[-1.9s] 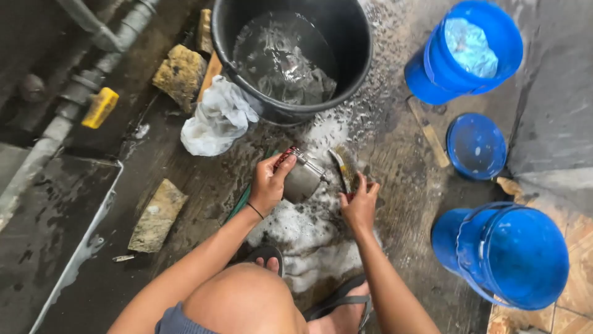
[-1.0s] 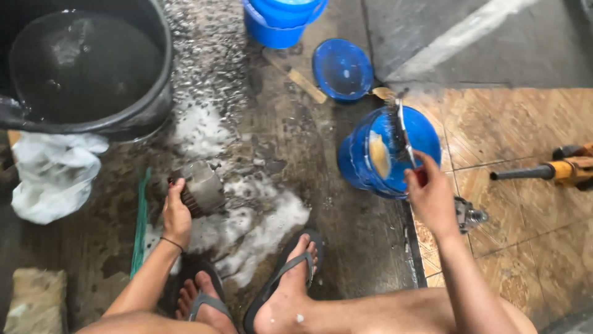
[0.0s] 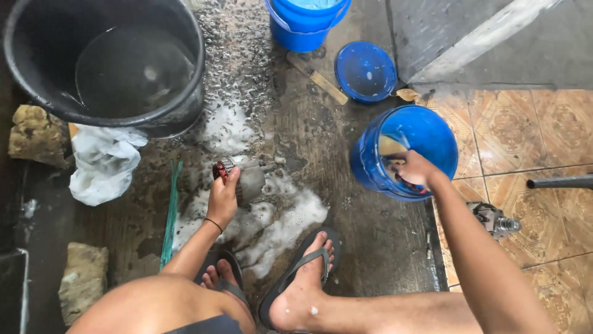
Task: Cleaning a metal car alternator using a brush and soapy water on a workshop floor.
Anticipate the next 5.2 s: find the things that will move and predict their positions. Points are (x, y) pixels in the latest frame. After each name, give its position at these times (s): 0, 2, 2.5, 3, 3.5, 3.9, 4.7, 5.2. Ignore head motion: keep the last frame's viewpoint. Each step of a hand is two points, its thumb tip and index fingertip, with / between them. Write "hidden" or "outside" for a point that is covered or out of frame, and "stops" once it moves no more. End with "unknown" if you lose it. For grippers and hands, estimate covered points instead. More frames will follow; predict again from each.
wire brush with red handle: (397, 164) hidden (269, 177) (267, 191) (278, 196) (279, 203) (269, 195) (263, 157)
right hand: (392, 164)/(388, 158) (325, 202)/(326, 165) (273, 206)/(274, 175) (270, 226)/(271, 194) (280, 227)/(281, 195) (279, 237)/(282, 204) (265, 201)/(265, 170) (266, 186)/(267, 156)

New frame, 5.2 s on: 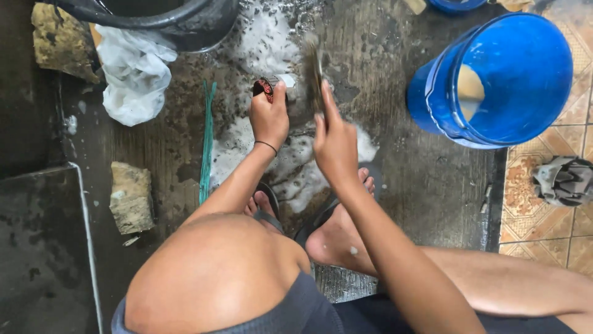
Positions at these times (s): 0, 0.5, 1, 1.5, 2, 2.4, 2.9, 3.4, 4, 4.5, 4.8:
metal alternator housing with copper windings: (279, 96) (277, 86) (274, 97) (277, 96) (283, 97) (287, 100) (277, 99) (271, 93) (285, 100) (277, 111) (265, 130)
wire brush with red handle: (317, 82) (304, 63) (309, 116) (303, 85) (308, 83) (312, 115) (298, 112) (301, 90) (308, 95) (311, 60) (327, 97)
left hand: (282, 84)/(282, 109) (268, 72)/(273, 96) (257, 79)/(264, 100) (274, 82)/(273, 103) (280, 82)/(278, 108) (274, 74)/(273, 112) (264, 69)/(270, 101) (252, 65)/(257, 99) (279, 72)/(279, 103) (249, 97)/(263, 122) (240, 123)/(260, 139)
right hand: (317, 119)/(322, 81) (305, 107)/(307, 63) (310, 158)/(311, 122) (310, 123)/(307, 87) (317, 122)/(315, 84) (324, 157)/(316, 116) (311, 152)/(303, 116) (310, 131)/(307, 90) (317, 143)/(314, 101) (315, 98)/(317, 60) (325, 136)/(327, 102)

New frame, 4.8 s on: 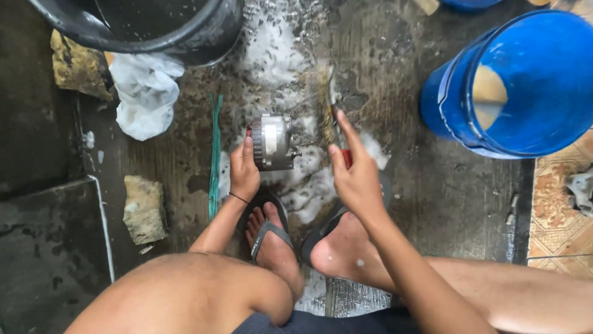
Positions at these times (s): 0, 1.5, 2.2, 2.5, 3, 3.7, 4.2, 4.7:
metal alternator housing with copper windings: (272, 143) hidden (287, 126) (287, 129) (286, 130) (292, 130) (294, 123) (293, 123)
wire brush with red handle: (333, 111) (498, 99) (495, 132) (541, 123) (322, 151) (321, 118) (328, 157) (327, 148)
left hand: (247, 137)/(267, 152) (331, 92)/(332, 91) (267, 112)/(267, 107) (268, 115)/(271, 110) (278, 108)/(280, 123) (296, 118)/(291, 137) (290, 116)/(288, 133) (283, 111)/(284, 126)
right hand: (331, 152)/(333, 117) (523, 104)/(521, 98) (506, 136)/(511, 147) (569, 129)/(557, 116) (343, 190)/(343, 160) (326, 157)/(327, 126) (328, 193)/(333, 163) (328, 173)/(333, 147)

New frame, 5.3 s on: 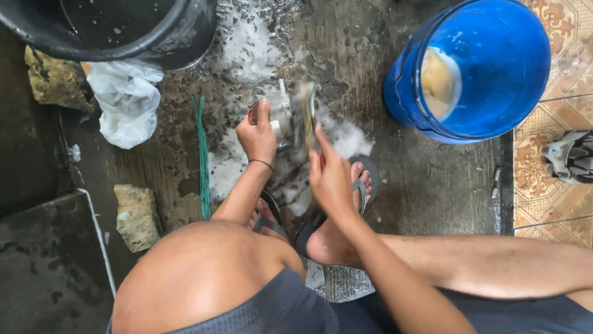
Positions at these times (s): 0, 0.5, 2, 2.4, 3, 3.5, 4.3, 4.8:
metal alternator housing with copper windings: (278, 119) (267, 118) (281, 118) (290, 124) (285, 122) (289, 119) (286, 132) (286, 131)
wire brush with red handle: (309, 121) (306, 147) (316, 116) (320, 124) (328, 144) (319, 126) (306, 112) (312, 151)
left hand: (268, 104)/(272, 121) (255, 106)/(263, 119) (273, 104)/(272, 119) (286, 108)/(280, 127) (283, 105)/(279, 123) (277, 106)/(281, 123) (275, 114)/(276, 133) (274, 116)/(274, 136)
right hand: (311, 161)/(314, 133) (311, 177)/(314, 147) (320, 153)/(321, 121) (321, 158)/(322, 128) (332, 169)/(334, 140) (318, 145)/(318, 113) (316, 145)/(315, 113) (328, 176)/(320, 146)

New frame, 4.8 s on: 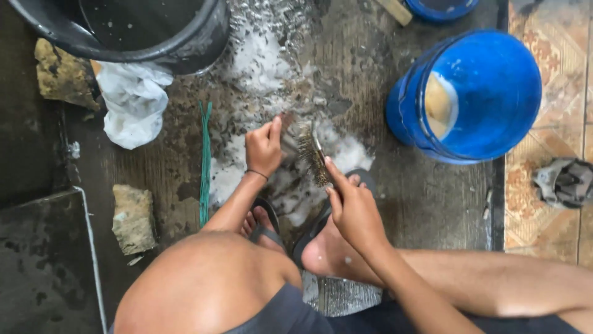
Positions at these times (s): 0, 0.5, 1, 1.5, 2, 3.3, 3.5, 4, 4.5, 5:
metal alternator housing with copper windings: (290, 137) (295, 143) (297, 144) (297, 144) (301, 150) (287, 145) (279, 146) (276, 149) (243, 145) (247, 148)
wire brush with red handle: (316, 158) (318, 130) (324, 151) (324, 150) (324, 130) (371, 101) (374, 148) (371, 173) (363, 177) (354, 179)
left hand: (279, 122)/(278, 142) (292, 125)/(283, 145) (295, 126)/(288, 143) (294, 126)/(287, 143) (282, 137)/(288, 145) (263, 139)/(269, 154) (259, 141)/(264, 156) (273, 132)/(273, 135) (219, 129)/(228, 132) (239, 137)/(220, 126)
right hand: (331, 183)/(325, 154) (325, 165)/(328, 134) (324, 173)/(330, 148) (322, 173)/(329, 147) (317, 165)/(328, 143) (367, 136)/(375, 107) (385, 179)/(386, 154) (377, 203)/(376, 185) (366, 208)/(370, 188) (359, 209)/(362, 191)

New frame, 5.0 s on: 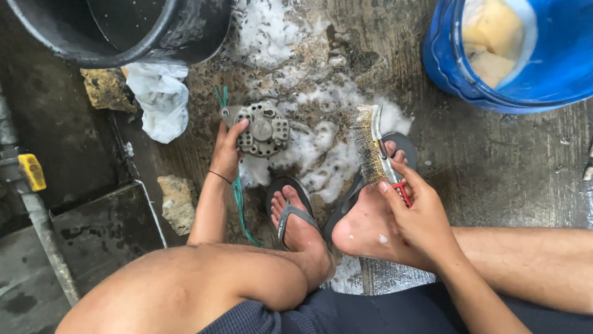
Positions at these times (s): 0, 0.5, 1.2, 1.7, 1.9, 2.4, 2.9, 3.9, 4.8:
metal alternator housing with copper windings: (261, 130) (263, 135) (272, 140) (281, 136) (278, 140) (272, 142) (275, 141) (271, 128) (269, 136)
wire brush with red handle: (378, 151) (448, 117) (525, 25) (503, 36) (510, 21) (540, 75) (298, 167) (277, 117) (297, 159)
left hand: (248, 120)/(234, 111) (255, 126)/(247, 123) (253, 114)/(254, 124) (262, 115)/(257, 117) (257, 120)/(257, 115) (262, 132)/(254, 122) (267, 129)/(252, 125) (261, 119)/(258, 122) (259, 119)/(259, 122)
right hand: (385, 185)/(390, 164) (462, 172)/(477, 124) (543, 42)/(543, 29) (533, 60)/(521, 57) (560, 54)/(525, 39) (577, 132)/(573, 66) (316, 205)/(305, 170) (297, 162)/(286, 129) (306, 185)/(299, 153)

